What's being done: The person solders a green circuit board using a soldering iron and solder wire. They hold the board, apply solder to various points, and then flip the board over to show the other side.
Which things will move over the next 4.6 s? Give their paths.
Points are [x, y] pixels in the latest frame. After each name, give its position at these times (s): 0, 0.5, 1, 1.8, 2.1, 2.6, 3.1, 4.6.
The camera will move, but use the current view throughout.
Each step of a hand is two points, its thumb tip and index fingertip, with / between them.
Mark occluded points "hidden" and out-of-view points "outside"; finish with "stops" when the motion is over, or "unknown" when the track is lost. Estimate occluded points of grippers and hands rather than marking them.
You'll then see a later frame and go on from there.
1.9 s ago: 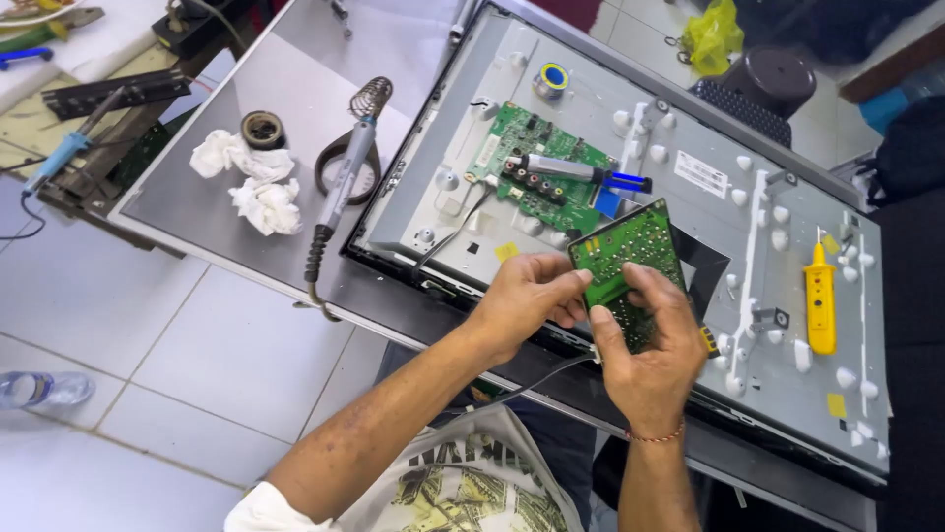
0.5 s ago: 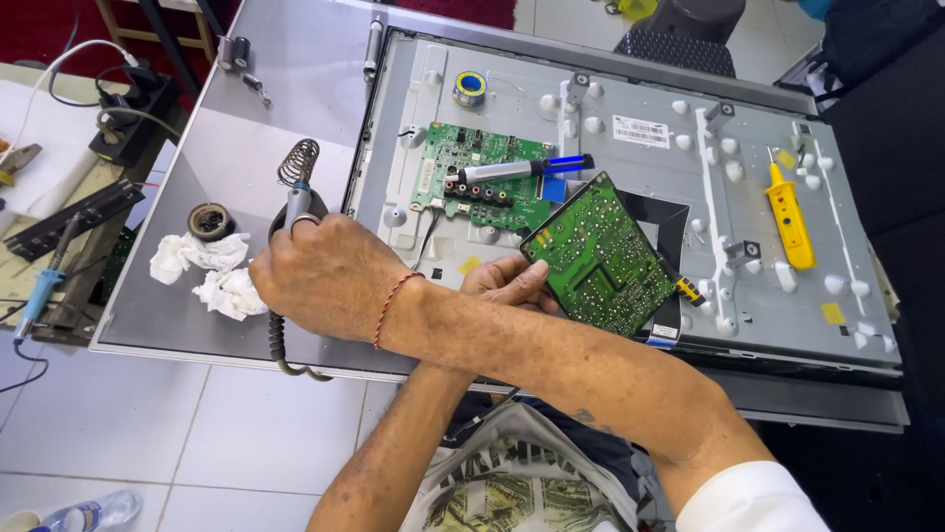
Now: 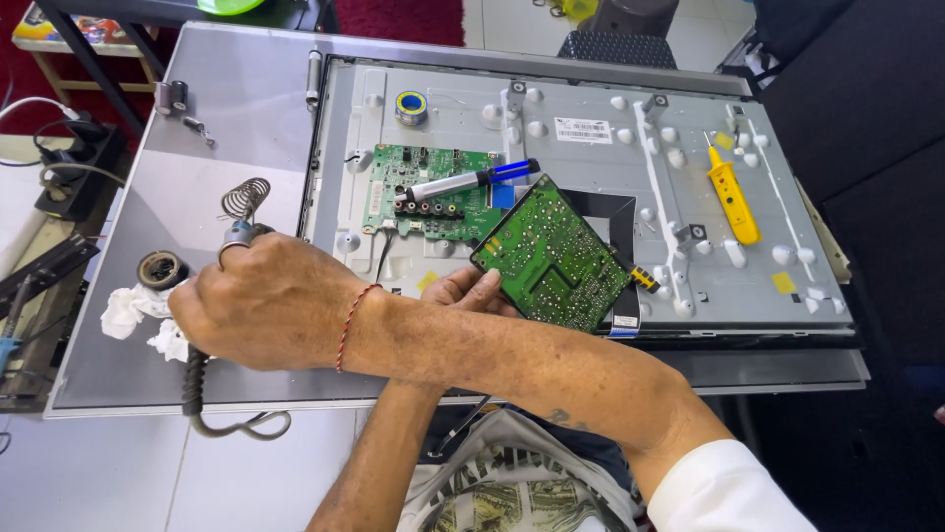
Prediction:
grey soldering iron: [230, 254] [314, 327] [924, 352] [775, 262] [618, 287] [551, 277] [540, 277] [551, 276]
left hand: [495, 267]/[502, 268] [482, 271]/[479, 274] [499, 275]/[494, 291] [501, 267]/[499, 288] [505, 270]/[506, 282] [504, 267]/[511, 264] [503, 267]/[511, 259] [455, 393]/[461, 392]
right hand: [218, 307]/[211, 295] [321, 363]/[312, 360] [922, 431]/[909, 405] [839, 318]/[791, 257] [565, 337]/[606, 298] [502, 297]/[526, 277] [499, 297]/[516, 282] [515, 295]/[532, 281]

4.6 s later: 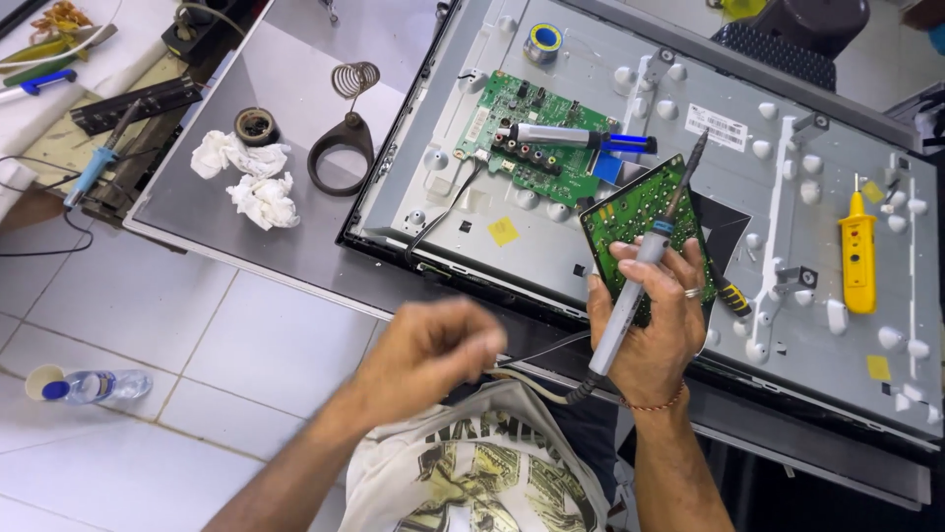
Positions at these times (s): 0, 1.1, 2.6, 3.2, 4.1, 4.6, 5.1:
green circuit board with solder joints: [647, 239] [627, 222] [651, 240] [640, 240] stops
grey soldering iron: [641, 269] [636, 257] [722, 381] [694, 363] [668, 356] [677, 359] [667, 360]
left hand: [500, 349]/[504, 351] [588, 244]/[583, 216] [588, 247]/[587, 191] stops
right hand: [593, 275]/[620, 266] [579, 266]/[613, 261] [716, 380]/[731, 373] [686, 360]/[702, 351] [651, 351]/[666, 352] [668, 353]/[685, 351] [659, 357]/[674, 351]

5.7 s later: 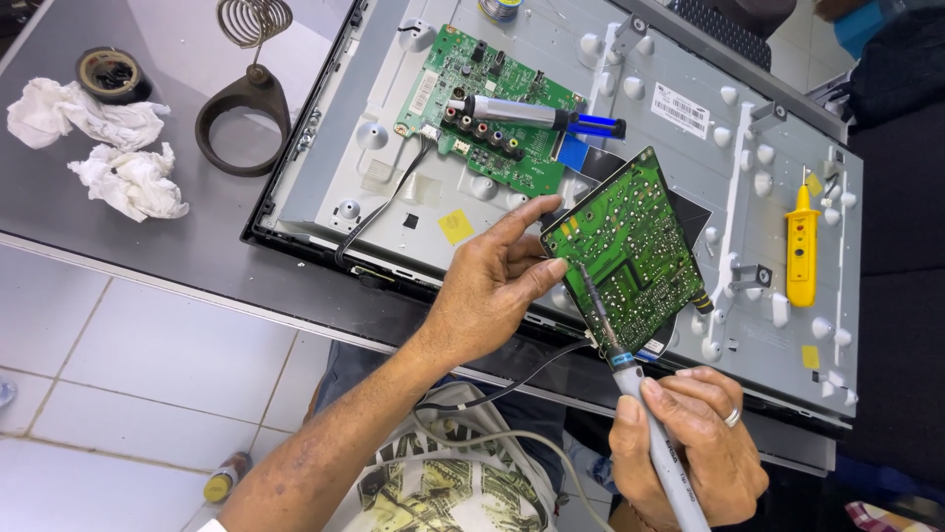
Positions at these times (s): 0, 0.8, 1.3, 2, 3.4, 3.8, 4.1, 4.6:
grey soldering iron: [641, 402] [643, 403] [640, 404] [638, 405] [641, 407] [641, 407] [685, 422] [668, 418]
right hand: [633, 393]/[643, 393] [636, 398]/[647, 398] [632, 394]/[643, 392] [632, 394]/[642, 395] [634, 396]/[645, 396] [635, 395]/[646, 392] [680, 415]/[696, 412] [658, 408]/[673, 399]

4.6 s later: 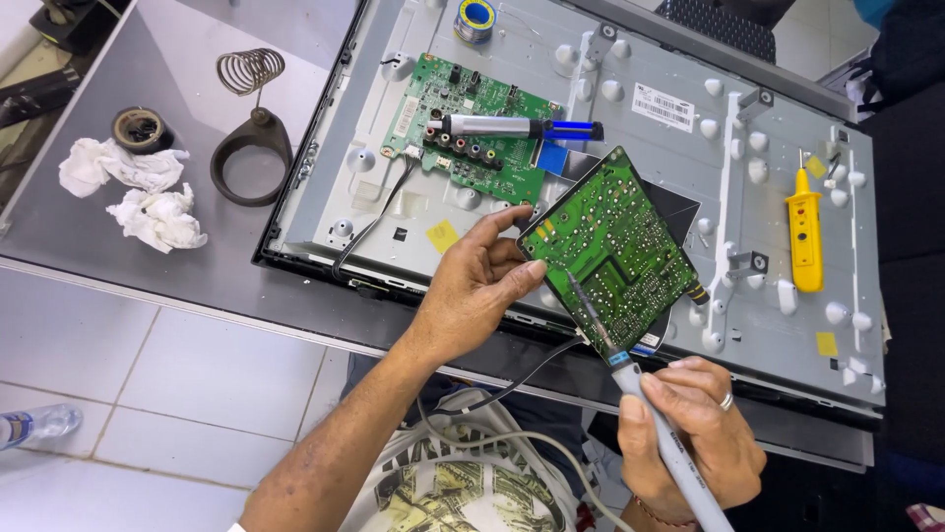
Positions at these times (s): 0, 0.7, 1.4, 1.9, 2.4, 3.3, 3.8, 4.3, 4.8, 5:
grey soldering iron: [641, 402] [612, 397] [641, 403] [690, 361] [665, 377] [644, 385] stops
right hand: [630, 393]/[646, 384] [601, 386]/[613, 384] [632, 396]/[646, 391] [681, 356]/[691, 343] [653, 364]/[668, 357] [631, 375]/[640, 369] stops

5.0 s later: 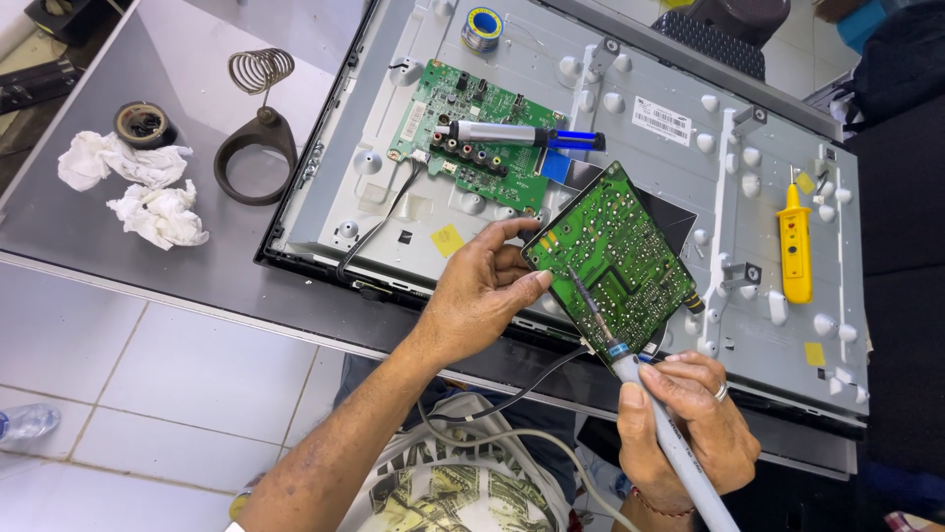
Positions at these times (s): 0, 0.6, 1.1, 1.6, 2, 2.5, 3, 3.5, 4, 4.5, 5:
grey soldering iron: [642, 395] [643, 396] [657, 407] [665, 414] [673, 421] [673, 432] [700, 442] [793, 457] [820, 375] [801, 314] [773, 287]
left hand: [548, 276]/[544, 227] [547, 277]/[544, 227] [546, 276]/[545, 226] [549, 275]/[546, 226] [550, 278]/[548, 228] [550, 279]/[546, 228] [552, 279]/[549, 228] [553, 273]/[547, 224] [558, 273]/[544, 221] [547, 258]/[528, 216] [418, 266]/[408, 222]
right hand: [632, 385]/[643, 377] [634, 385]/[643, 377] [647, 394]/[664, 389] [658, 406]/[673, 400] [664, 412]/[678, 406] [657, 417]/[674, 408] [683, 428]/[695, 418] [786, 451]/[795, 448] [816, 367]/[830, 361] [797, 319]/[808, 288] [761, 288]/[736, 309]

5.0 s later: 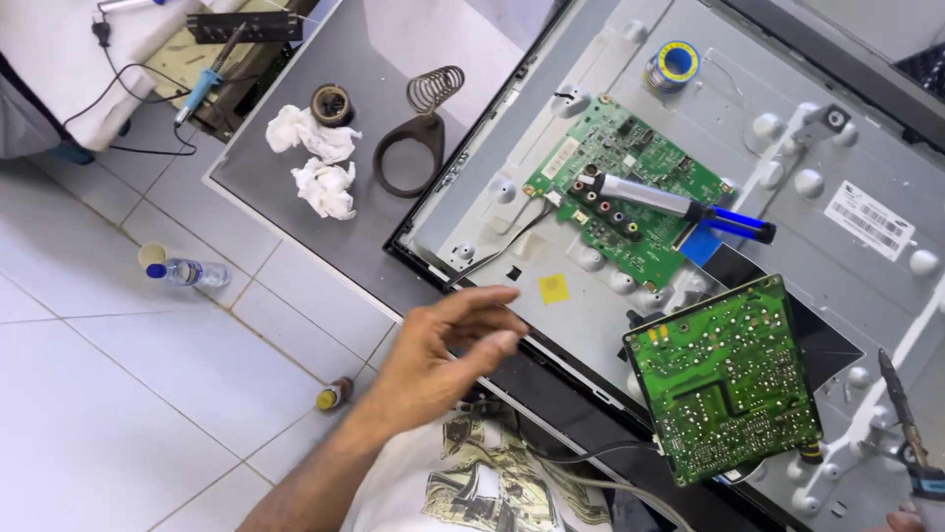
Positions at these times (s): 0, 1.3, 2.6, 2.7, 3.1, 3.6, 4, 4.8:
grey soldering iron: [929, 495] outside outside outside outside outside outside [801, 531]
blue and yellow solder wire spool: [672, 66] [672, 66] [523, 262] [506, 294] [527, 284] [549, 274] stops
left hand: [513, 342]/[518, 292] [756, 160]/[761, 162] [529, 286]/[554, 239] [512, 308]/[538, 279] [550, 313]/[573, 305] [554, 399]/[599, 402] [573, 395]/[606, 419] [635, 395]/[637, 382]
right hand: [910, 489]/[863, 491] [910, 529]/[928, 510] outside outside/[912, 523] outside outside outside outside/[812, 522]

